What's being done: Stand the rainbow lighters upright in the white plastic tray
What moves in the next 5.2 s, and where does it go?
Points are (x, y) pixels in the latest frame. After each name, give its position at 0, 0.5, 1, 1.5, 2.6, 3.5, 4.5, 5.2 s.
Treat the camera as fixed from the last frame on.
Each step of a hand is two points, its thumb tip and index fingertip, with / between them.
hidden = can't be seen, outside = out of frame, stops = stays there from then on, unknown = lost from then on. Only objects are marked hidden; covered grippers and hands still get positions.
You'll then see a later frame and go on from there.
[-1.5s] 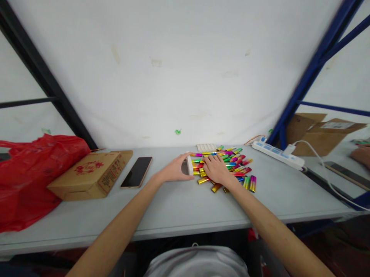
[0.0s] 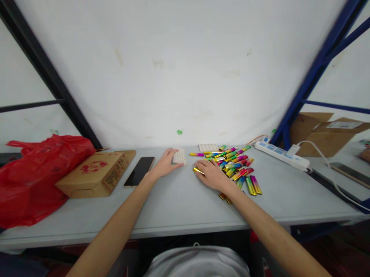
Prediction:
white plastic tray: (209, 147) (209, 147) (209, 147) (210, 148) (176, 170) (189, 171) stops
green and gold lighter: (246, 148) (246, 148) (246, 148) (246, 148) (246, 148) (245, 145) (199, 150) (195, 162)
left hand: (183, 165)/(179, 151) (179, 162)/(179, 157) (173, 157)/(175, 150) (201, 151)/(201, 150) (168, 175)/(167, 171) (183, 182)/(186, 167) (187, 179)/(186, 162) (183, 181)/(182, 167)
right hand: (196, 171)/(193, 166) (194, 159)/(194, 157) (203, 156)/(204, 156) (205, 157)/(206, 155) (209, 152)/(210, 151) (242, 145)/(244, 146) (192, 148)/(195, 153) (193, 155)/(196, 166)

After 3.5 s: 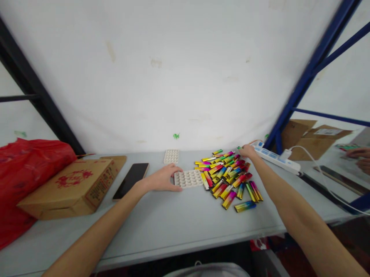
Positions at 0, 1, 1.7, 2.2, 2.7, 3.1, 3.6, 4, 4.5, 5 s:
green and gold lighter: (240, 149) (199, 155) (195, 168) (195, 166) (184, 167) (180, 167) stops
silver and gold lighter: hidden hidden hidden hidden hidden hidden hidden hidden (216, 160) (208, 156)
right hand: (238, 149)/(239, 150) (192, 154)/(194, 159) (191, 160)/(195, 173) (191, 156)/(191, 171) (184, 165)/(185, 164) (180, 168)/(179, 163) (212, 160)/(207, 159) (217, 166)/(212, 166) (214, 163)/(213, 162) (199, 156)/(201, 157)

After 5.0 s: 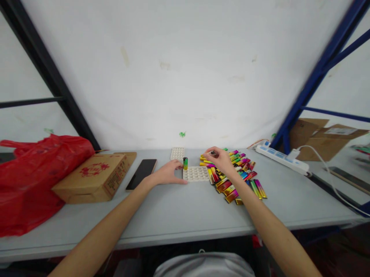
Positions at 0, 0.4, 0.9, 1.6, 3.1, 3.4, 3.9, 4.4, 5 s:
silver and gold lighter: (213, 154) (206, 161) (203, 160) (198, 162) (185, 165) stops
magenta and gold lighter: hidden hidden hidden hidden (212, 157) (212, 156) (207, 156) (209, 155) (202, 163)
right hand: (204, 153)/(206, 155) (202, 152)/(201, 161) (196, 157)/(205, 167) (194, 160)/(196, 167) (213, 160)/(211, 160) (212, 159)/(211, 159) (211, 157)/(210, 154) (210, 144)/(210, 147) (192, 158)/(202, 170)

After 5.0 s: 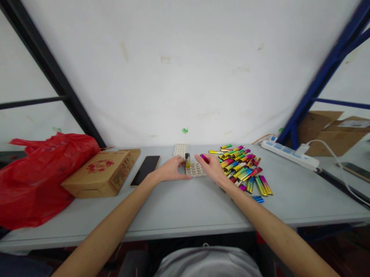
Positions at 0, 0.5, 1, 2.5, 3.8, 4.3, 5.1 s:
magenta and gold lighter: (205, 159) (203, 160) (198, 160) (188, 163) stops
magenta and gold lighter: hidden hidden hidden (221, 157) (210, 153) (211, 153) (206, 159)
right hand: (195, 154)/(205, 166) (196, 159)/(202, 167) (194, 158)/(195, 162) (216, 159)/(216, 160) (212, 153)/(213, 149) (209, 146)/(209, 146) (197, 154)/(206, 165)

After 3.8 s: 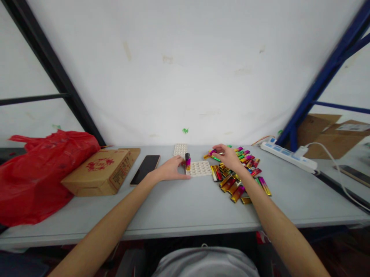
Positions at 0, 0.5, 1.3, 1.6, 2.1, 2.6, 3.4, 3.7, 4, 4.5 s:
magenta and gold lighter: (210, 154) (211, 154) (206, 159) (206, 160) (205, 160) (205, 161) (193, 164) (189, 166) stops
right hand: (213, 153)/(213, 149) (210, 146)/(209, 147) (197, 154)/(206, 165) (198, 157)/(207, 166) (197, 157)/(205, 166) (198, 159)/(205, 167) (194, 160)/(198, 167) (190, 165)/(192, 168) (195, 162)/(195, 164) (216, 163)/(217, 162)

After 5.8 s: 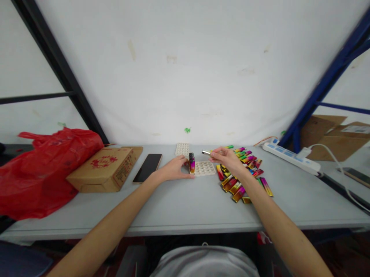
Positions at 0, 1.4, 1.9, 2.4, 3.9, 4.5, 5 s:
silver and gold lighter: (209, 153) (209, 160) (198, 166) (193, 168) (187, 167) stops
right hand: (210, 153)/(213, 154) (201, 157)/(208, 165) (197, 162)/(203, 170) (193, 170)/(196, 172) (213, 166)/(214, 166) (207, 155)/(209, 159) (206, 151)/(205, 158)

